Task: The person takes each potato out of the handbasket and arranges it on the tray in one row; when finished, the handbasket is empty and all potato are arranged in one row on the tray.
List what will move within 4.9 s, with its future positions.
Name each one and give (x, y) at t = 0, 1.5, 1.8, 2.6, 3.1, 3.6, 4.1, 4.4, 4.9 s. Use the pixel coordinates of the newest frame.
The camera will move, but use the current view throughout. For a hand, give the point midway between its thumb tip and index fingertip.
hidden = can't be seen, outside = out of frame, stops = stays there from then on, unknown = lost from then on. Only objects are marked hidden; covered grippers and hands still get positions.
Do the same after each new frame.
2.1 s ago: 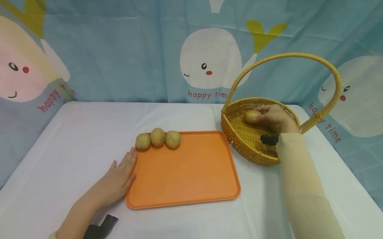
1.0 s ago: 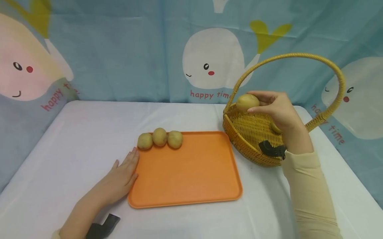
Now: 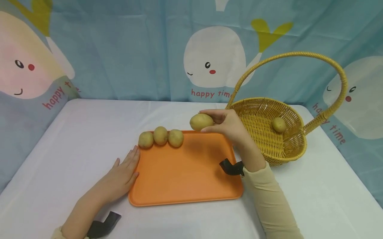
yellow-brown potato: (202, 122) (196, 138) (195, 138) (195, 138) (192, 137) stops
right hand: (197, 122) (196, 138) (196, 139) (197, 135) (195, 139) (194, 139) (194, 137) (195, 134) (201, 125)

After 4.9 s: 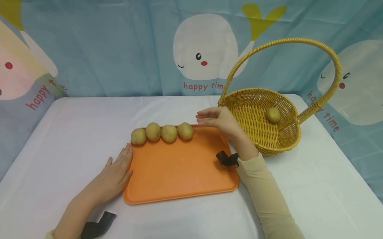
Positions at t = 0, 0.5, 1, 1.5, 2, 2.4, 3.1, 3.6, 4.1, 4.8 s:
yellow-brown potato: (273, 115) (273, 115) (273, 115) (274, 115) (268, 115) (264, 119) (259, 125) (257, 127) (258, 124) (240, 126)
right hand: (194, 119) (226, 109) (266, 111) (271, 108) (267, 112) (263, 116) (254, 125) (253, 127) (254, 125) (235, 127)

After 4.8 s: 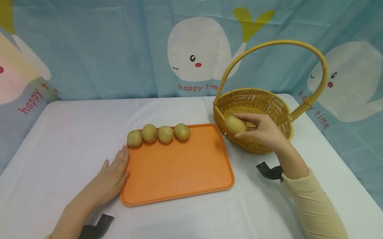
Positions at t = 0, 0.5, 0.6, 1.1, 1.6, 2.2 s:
yellow-brown potato: (236, 125) (213, 130) (209, 131) (200, 131) (198, 132) hidden
right hand: (231, 126) (209, 131) (204, 131) (195, 129) (193, 131) unknown

